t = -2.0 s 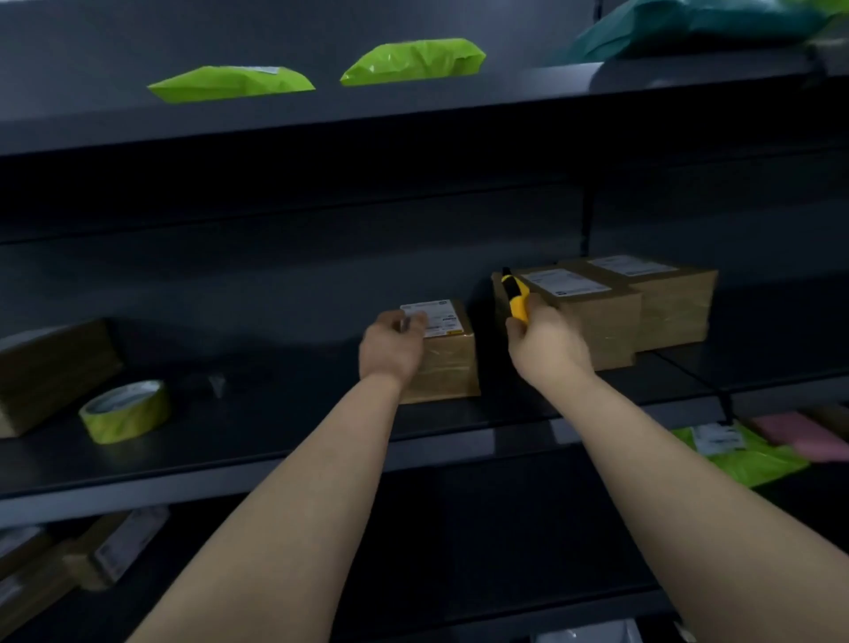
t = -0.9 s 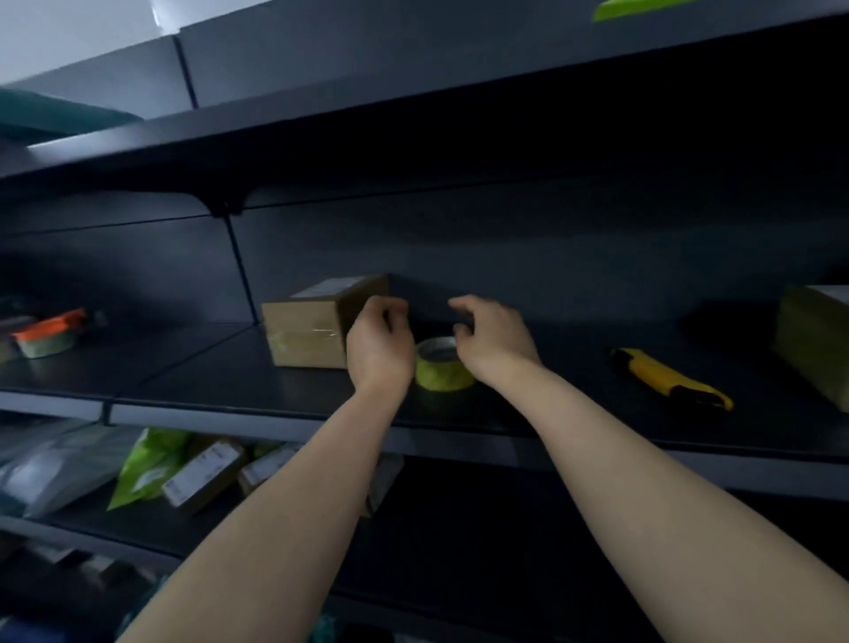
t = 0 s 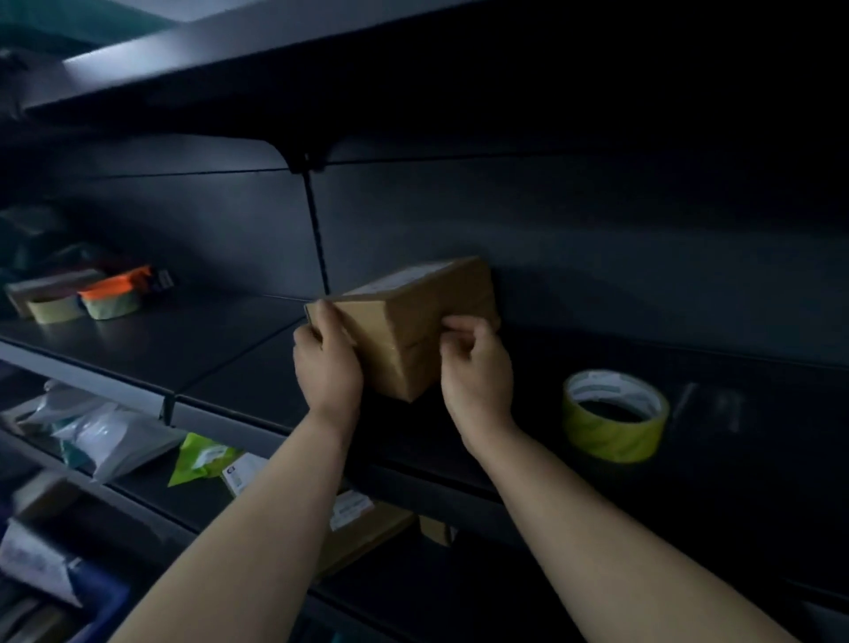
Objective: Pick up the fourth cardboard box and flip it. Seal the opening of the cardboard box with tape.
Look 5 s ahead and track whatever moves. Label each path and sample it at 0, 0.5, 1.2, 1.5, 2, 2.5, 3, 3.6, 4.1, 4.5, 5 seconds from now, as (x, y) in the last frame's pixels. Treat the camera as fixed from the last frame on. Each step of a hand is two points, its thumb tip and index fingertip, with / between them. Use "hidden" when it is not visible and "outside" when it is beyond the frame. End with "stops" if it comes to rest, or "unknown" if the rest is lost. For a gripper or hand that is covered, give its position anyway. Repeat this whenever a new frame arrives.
brown cardboard box with a hole: (405, 325) (434, 268) (481, 308) (428, 285) (426, 316) (414, 321) (403, 330) stops
yellow-green roll of clear tape: (614, 415) (614, 415) (614, 415) (614, 415) (614, 415) (614, 415) (614, 415) (607, 417) (372, 396) (363, 367) (374, 358)
left hand: (316, 301)/(329, 320) (325, 294)/(341, 291) (376, 322)/(378, 300) (296, 291)/(316, 301) (300, 296)/(311, 301) (325, 317)/(319, 315) (483, 369)/(502, 342) (633, 442)/(611, 433) (401, 406)/(382, 401) (377, 374)/(354, 385) (398, 350)/(358, 374)
right hand: (445, 326)/(447, 317) (365, 331)/(468, 299) (500, 343)/(566, 307) (465, 318)/(486, 278) (462, 332)/(481, 305) (454, 345)/(461, 314) (603, 399)/(598, 348) (732, 414)/(726, 415) (538, 375)/(546, 387) (495, 345)/(507, 346) (494, 333)/(506, 336)

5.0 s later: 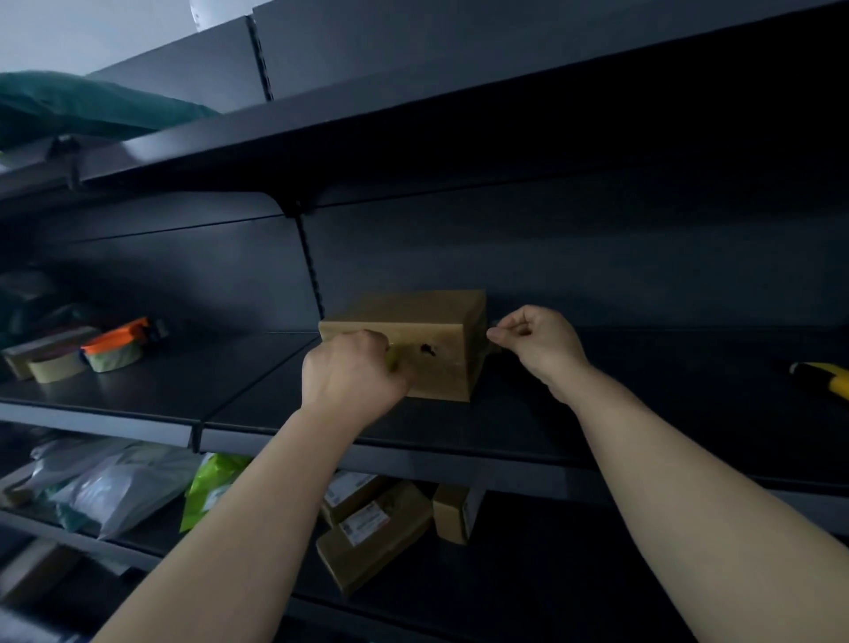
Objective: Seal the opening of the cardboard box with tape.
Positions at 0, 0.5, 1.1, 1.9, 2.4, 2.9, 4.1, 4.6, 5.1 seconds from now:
brown cardboard box with a hole: (411, 341) (411, 341) (399, 338) (398, 343) (397, 342) (397, 342) (497, 367) (512, 370) (498, 363)
yellow-green roll of clear tape: (389, 359) (388, 357) (382, 361) (294, 380) (288, 348) (297, 331) (435, 427) (467, 384) (478, 506)
left hand: (409, 349)/(379, 372) (410, 350)/(381, 370) (401, 359)/(380, 366) (321, 396)/(303, 380) (323, 367)/(298, 348) (336, 352)/(311, 330) (449, 339)/(444, 359) (454, 314)/(451, 332) (489, 418)/(497, 456)
right hand: (486, 329)/(496, 330) (466, 326)/(508, 298) (459, 362)/(458, 293) (417, 382)/(418, 316) (417, 382)/(416, 317) (415, 383)/(412, 320) (499, 278)/(473, 274) (494, 310)/(446, 316) (496, 307)/(470, 307)

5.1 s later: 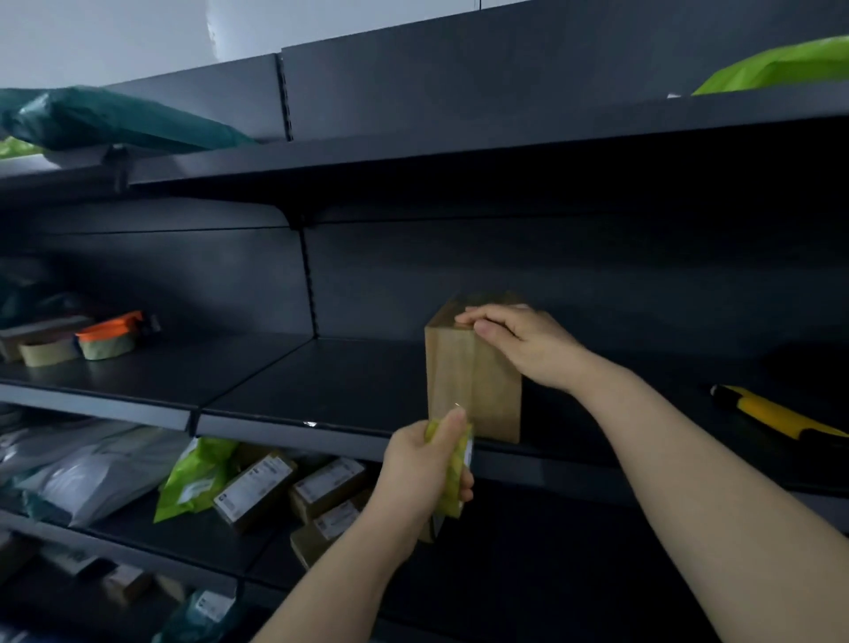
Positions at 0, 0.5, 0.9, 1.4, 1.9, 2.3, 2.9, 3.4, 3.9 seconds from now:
brown cardboard box with a hole: (474, 369) (469, 383) (472, 383) (472, 393) (472, 389) (476, 389) (478, 382) (475, 380) (478, 373)
yellow-green roll of clear tape: (451, 467) (455, 506) (476, 521) (463, 540) (453, 515) stops
left hand: (464, 407)/(468, 440) (465, 435)/(470, 460) (494, 478)/(504, 504) (479, 475)/(482, 501) (461, 402)/(388, 371) (469, 360)/(460, 331) (475, 350)/(458, 319) (470, 319)/(477, 311) (455, 376)/(423, 312)
right hand: (475, 318)/(453, 318) (473, 332)/(447, 331) (474, 329)/(450, 331) (477, 339)/(448, 341) (468, 338)/(445, 341) (462, 314)/(437, 314) (486, 318)/(453, 319) (502, 315)/(471, 295) (511, 302)/(491, 293)

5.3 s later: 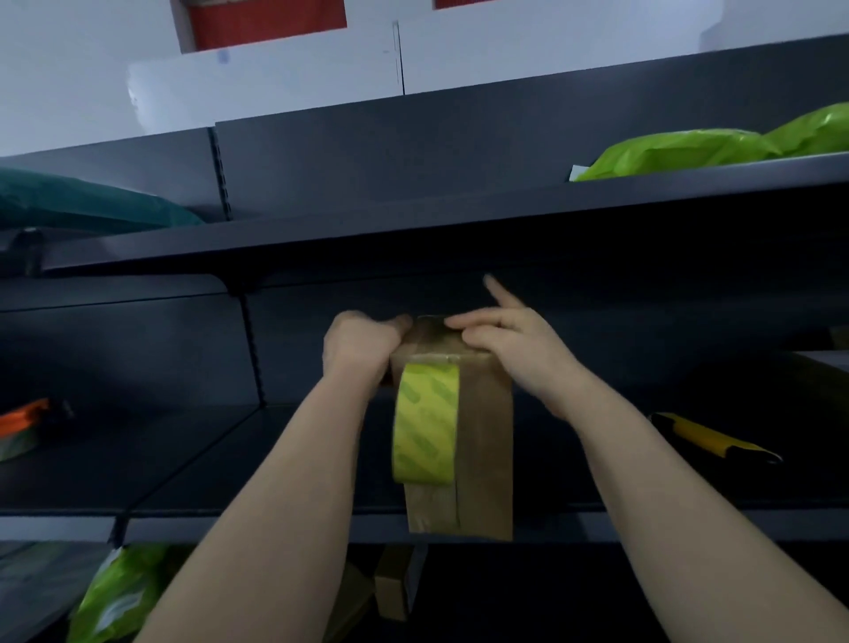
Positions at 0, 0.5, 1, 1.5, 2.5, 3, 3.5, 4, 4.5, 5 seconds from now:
brown cardboard box with a hole: (460, 431) (460, 426) (459, 423) (447, 439) (458, 432) (455, 426) (466, 391) (490, 439) (496, 430) (488, 431)
yellow-green roll of clear tape: (426, 423) (409, 394) (445, 516) (450, 622) outside outside outside outside (489, 463) (488, 605)
left hand: (408, 314)/(388, 342) (404, 346)/(419, 386) (450, 465)/(457, 496) (448, 531)/(464, 580) (455, 418)/(451, 337) (406, 537)/(462, 491) (434, 410)/(429, 397) (467, 365)/(467, 346) (486, 393)/(463, 388) (482, 511)/(468, 571)
right hand: (464, 327)/(441, 318) (440, 329)/(426, 325) (441, 316)/(433, 331) (443, 311)/(421, 334) (459, 307)/(463, 345) (457, 303)/(452, 338) (495, 371)/(517, 364) (502, 399)/(477, 371) (496, 385)/(468, 388) (485, 381)/(471, 379)

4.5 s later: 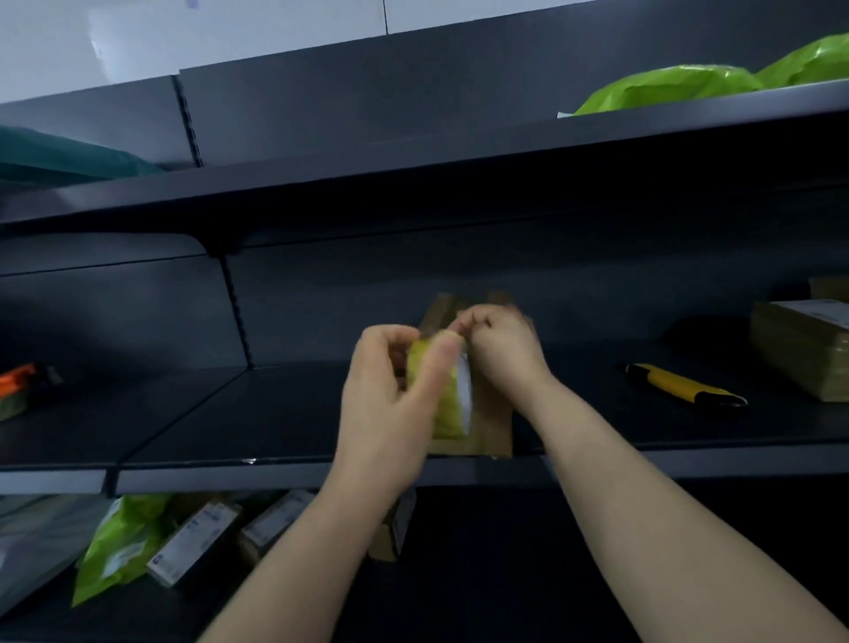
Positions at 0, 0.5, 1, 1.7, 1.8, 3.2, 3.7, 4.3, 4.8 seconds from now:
brown cardboard box with a hole: (471, 378) (463, 379) (459, 394) (466, 397) (467, 395) (464, 368) (449, 366) stops
yellow-green roll of clear tape: (439, 388) (455, 533) (471, 539) (470, 533) (470, 533) (470, 533) (463, 501) (447, 535) (459, 528)
left hand: (450, 332)/(432, 333) (455, 453)/(440, 506) (476, 475)/(467, 532) (445, 420)/(469, 353) (440, 435)/(472, 371) (371, 237)/(403, 280) (454, 425)/(474, 474) (461, 456)/(456, 498) (479, 446)/(477, 492)
right hand: (472, 335)/(443, 338) (459, 330)/(448, 330) (466, 329)/(446, 341) (464, 327)/(456, 341) (465, 328)/(463, 352) (482, 258)/(491, 301) (451, 248)/(432, 278) stops

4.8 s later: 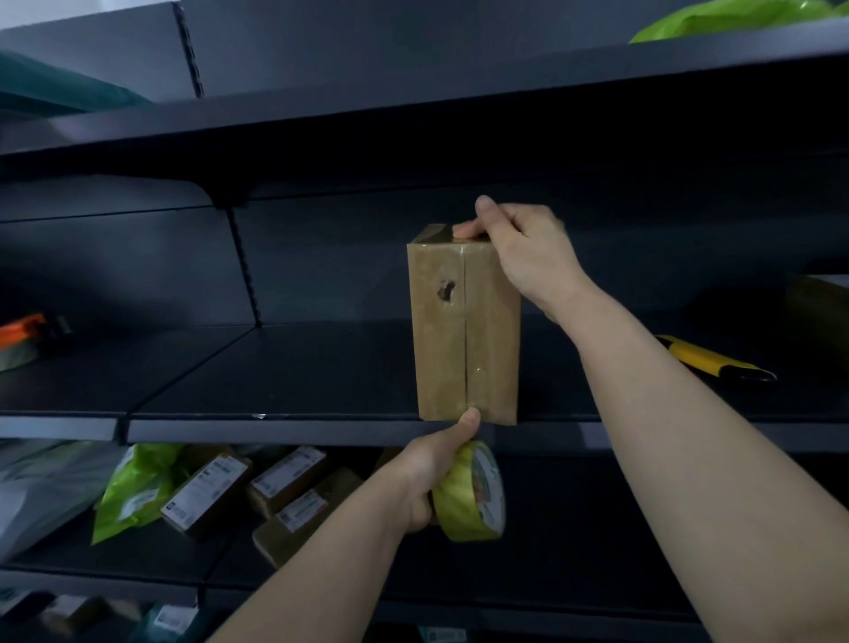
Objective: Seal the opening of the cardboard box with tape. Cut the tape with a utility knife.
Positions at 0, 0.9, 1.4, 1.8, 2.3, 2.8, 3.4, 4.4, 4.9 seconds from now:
brown cardboard box with a hole: (464, 326) (480, 332) (482, 329) (496, 356) (491, 355) (491, 354) (503, 335) stops
yellow-green roll of clear tape: (468, 491) (476, 496) (476, 496) (476, 496) (466, 387) (473, 467) (462, 418) (471, 416) (471, 413)
yellow and black utility knife: (712, 362) (712, 362) (712, 362) (712, 362) (712, 362) (712, 362) (712, 362) (564, 377) (557, 373)
left hand: (493, 411)/(487, 457) (448, 444)/(481, 390) (440, 390)/(438, 363) (438, 274)/(423, 312) (489, 350)/(510, 389) (499, 390)/(492, 429) (505, 365)/(507, 392) (481, 371)/(475, 361) (485, 361)/(479, 360)
right hand: (479, 197)/(452, 230) (517, 191)/(493, 241) (504, 351)/(521, 330) (507, 288)/(521, 257) (472, 293)/(467, 313) (451, 346)/(467, 304) (582, 257)/(571, 251) (574, 397)/(540, 368) (556, 373)/(540, 354)

